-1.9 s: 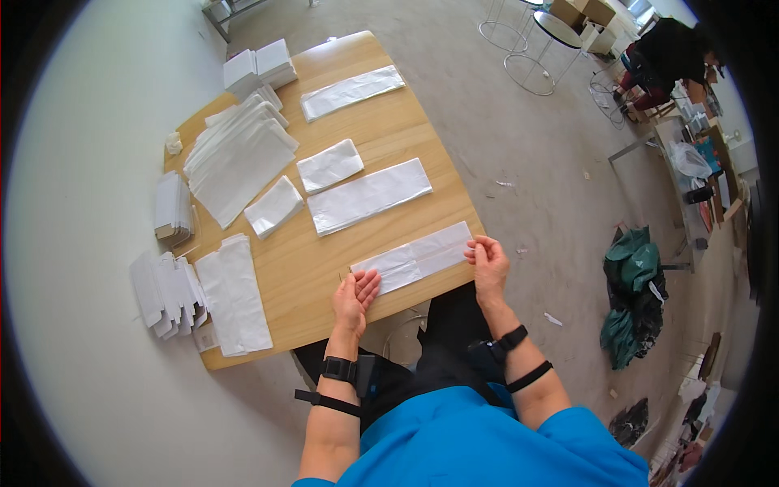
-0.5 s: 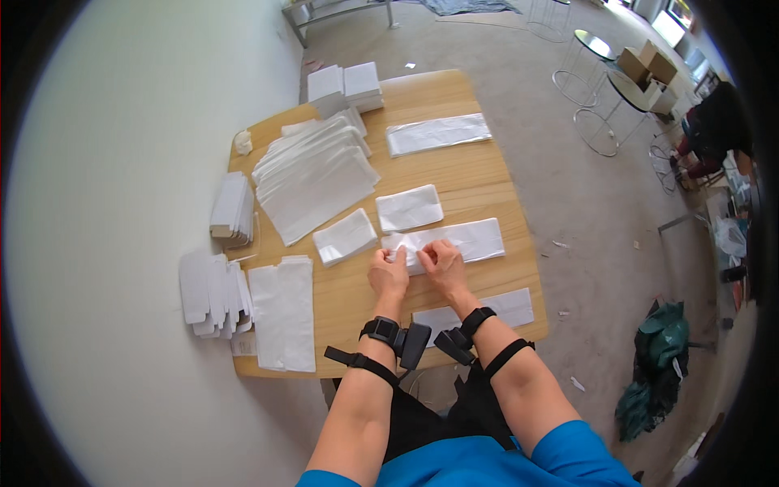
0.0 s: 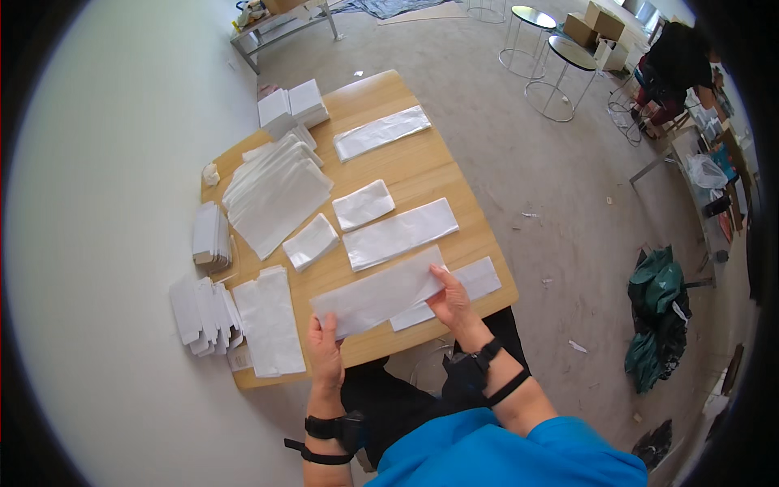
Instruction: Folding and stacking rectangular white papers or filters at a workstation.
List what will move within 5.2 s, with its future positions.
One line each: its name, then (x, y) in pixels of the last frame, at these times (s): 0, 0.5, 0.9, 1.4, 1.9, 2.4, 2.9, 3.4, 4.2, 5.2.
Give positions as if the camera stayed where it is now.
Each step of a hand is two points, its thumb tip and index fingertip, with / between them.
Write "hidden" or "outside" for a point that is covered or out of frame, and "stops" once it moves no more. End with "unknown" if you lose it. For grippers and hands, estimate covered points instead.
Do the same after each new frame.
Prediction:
long white paper strip: (379, 293) (391, 340) (387, 316) (389, 311) (394, 310) (388, 313) stops
left hand: (330, 315)/(334, 304) (341, 353)/(345, 348) (337, 328)/(341, 326) (341, 323)/(343, 327) (358, 319)/(348, 314) (426, 306)/(427, 302) (432, 305)/(428, 306) (430, 305)/(427, 307) (426, 304)/(422, 308) (421, 314)/(424, 306)
right hand: (435, 264)/(426, 259) (445, 323)/(444, 324) (439, 296)/(445, 294) (439, 293)/(449, 292) (442, 291)/(451, 291) (442, 301)/(452, 297) (436, 309)/(441, 308) (434, 310)/(439, 310) (435, 305)/(443, 301) (444, 308)/(445, 310)

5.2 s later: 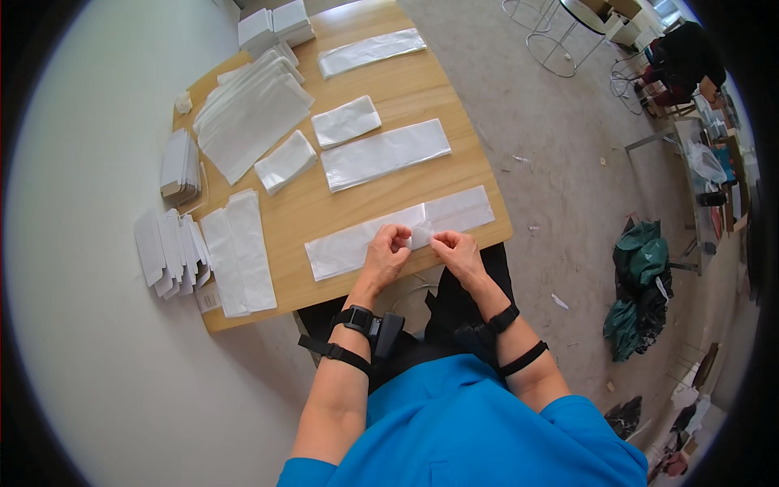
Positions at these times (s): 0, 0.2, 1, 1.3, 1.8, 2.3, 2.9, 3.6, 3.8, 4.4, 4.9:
right hand: (431, 240)/(431, 242) (430, 245)/(432, 246) (435, 239)/(445, 244) (437, 246)/(440, 244) (432, 257)/(429, 244) (431, 257)/(428, 242) (432, 249)/(429, 241) (424, 259)/(423, 247) (425, 253)/(425, 242) (427, 244)/(423, 225) (428, 225)/(435, 219)

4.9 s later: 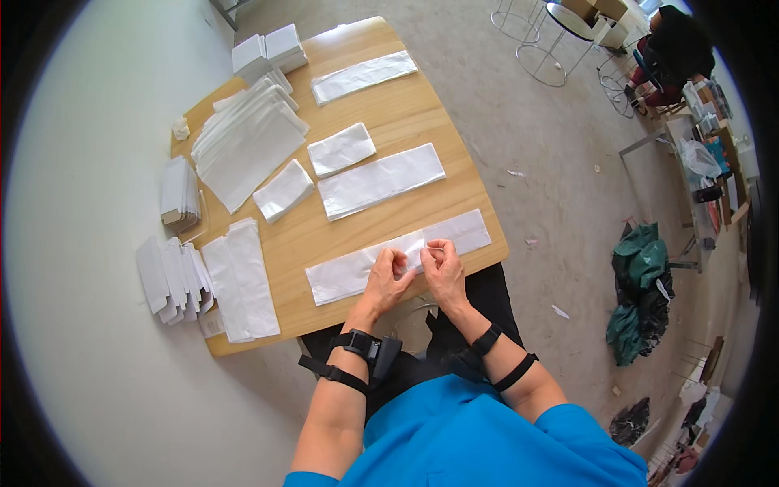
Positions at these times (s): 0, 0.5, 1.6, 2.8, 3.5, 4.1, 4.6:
folded white paper strip bundle: (450, 233) (450, 233) (443, 242) (405, 245) (398, 257) stops
long white paper strip: (365, 269) (366, 267) (356, 270) (344, 274) (332, 278) stops
left hand: (413, 269)/(404, 264) (403, 256)/(397, 252) (400, 270)/(400, 260) (396, 247)/(379, 239) (372, 260)/(353, 247) stops
right hand: (424, 250)/(431, 243) (434, 246)/(442, 225) (460, 238)/(463, 229) (407, 264)/(409, 245) (432, 241)/(438, 244) stops

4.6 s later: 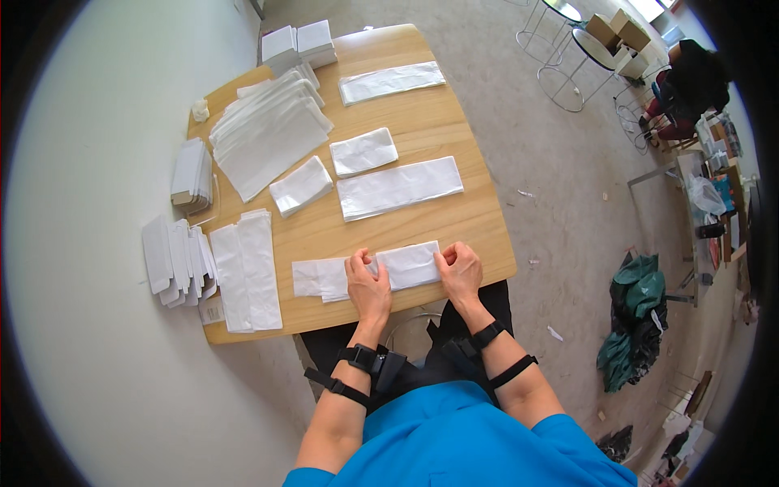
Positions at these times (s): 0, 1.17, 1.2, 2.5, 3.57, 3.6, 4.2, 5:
folded white paper strip bundle: (409, 265) (408, 264) (408, 264) (410, 263) (409, 256) (409, 256) (420, 258) (427, 256)
long white paper strip: (336, 278) (338, 279) (344, 277) (442, 256) stops
left hand: (378, 263)/(365, 250) (323, 277)/(321, 282) (334, 275)/(333, 279) (392, 303)/(376, 272) (393, 304)/(383, 274) (392, 304)/(383, 274) (379, 294)/(372, 285) (408, 286)/(405, 278)
right hand: (440, 253)/(449, 257) (394, 288)/(398, 288) (387, 290)/(392, 289) (483, 253)/(482, 249) (479, 254)/(489, 247) (468, 257)/(476, 248) (398, 257)/(396, 257) (402, 257)/(409, 266)

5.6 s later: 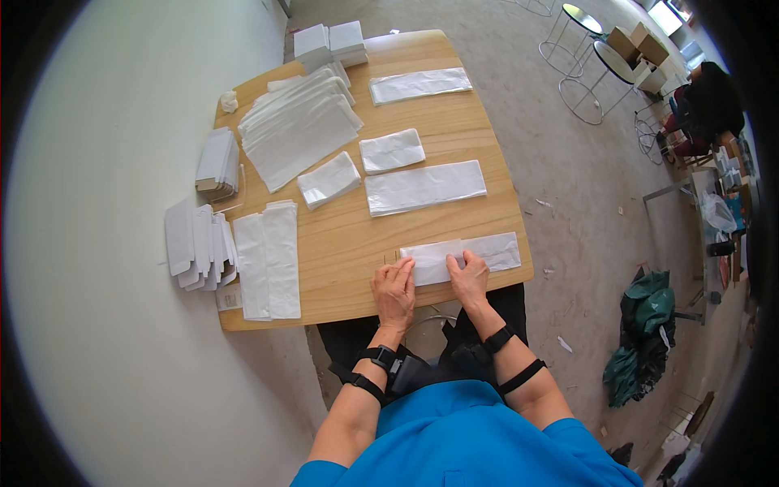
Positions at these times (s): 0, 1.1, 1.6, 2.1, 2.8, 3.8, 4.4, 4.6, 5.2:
folded white paper strip bundle: (458, 257) (461, 256) (511, 243) stops
long white paper strip: (461, 256) (463, 255) (477, 248) (477, 248) (477, 248) hidden hidden hidden hidden
long white paper strip: hidden hidden (428, 187) (430, 186) (393, 239) (403, 265) stops
left hand: (413, 273)/(413, 262) (414, 289)/(399, 233) (391, 269)/(384, 253) (382, 192)/(376, 195) (327, 253)/(330, 252) (346, 268)/(343, 273) (391, 269)/(389, 259) (445, 270)/(446, 264) (455, 275)/(451, 267)
right hand: (450, 256)/(460, 267) (457, 279)/(442, 234) (400, 200)/(408, 192) (407, 193)/(411, 192) (457, 228)/(449, 224) (460, 257)/(468, 257) (461, 257)/(469, 257) (458, 256)/(466, 256) (462, 270)/(468, 266)

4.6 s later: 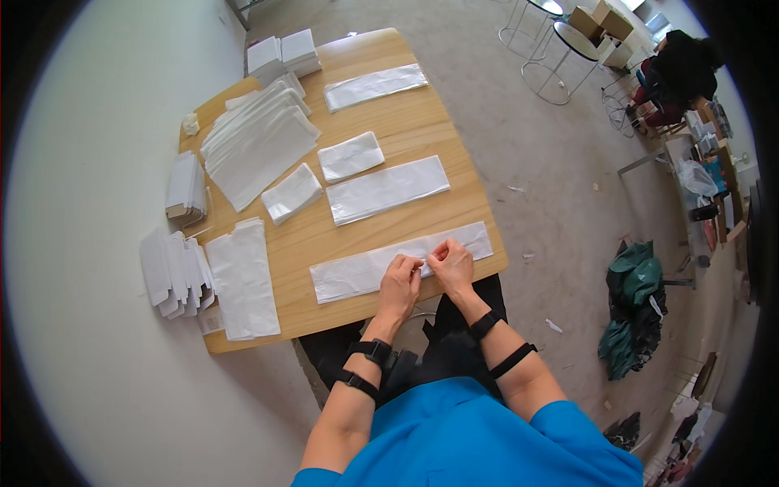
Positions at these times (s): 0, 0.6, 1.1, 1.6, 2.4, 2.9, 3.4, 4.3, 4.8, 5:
folded white paper strip bundle: (467, 240) (467, 240) (467, 240) (467, 240) (467, 240) (467, 240) (467, 240) (458, 242) (452, 245) (416, 250)
long white paper strip: (370, 270) (371, 270) (371, 271) (370, 270) (374, 269) (374, 269) (373, 267) (361, 274) (359, 275) (348, 277)
left hand: (418, 269)/(419, 263) (429, 273)/(425, 266) (424, 271)/(421, 269) (419, 270)/(415, 269) (417, 272)/(413, 272) (418, 270)/(414, 270) (390, 264)/(391, 268) (424, 268)/(423, 252) (425, 263)/(416, 243) (397, 257)/(386, 249)
right hand: (431, 253)/(439, 253) (436, 267)/(442, 263) (430, 269)/(435, 262) (433, 270)/(440, 251) (442, 249)/(460, 223) (440, 240)/(457, 214) (438, 259)/(436, 238) (481, 241)/(489, 241) (466, 244)/(477, 228) (414, 267)/(420, 240)

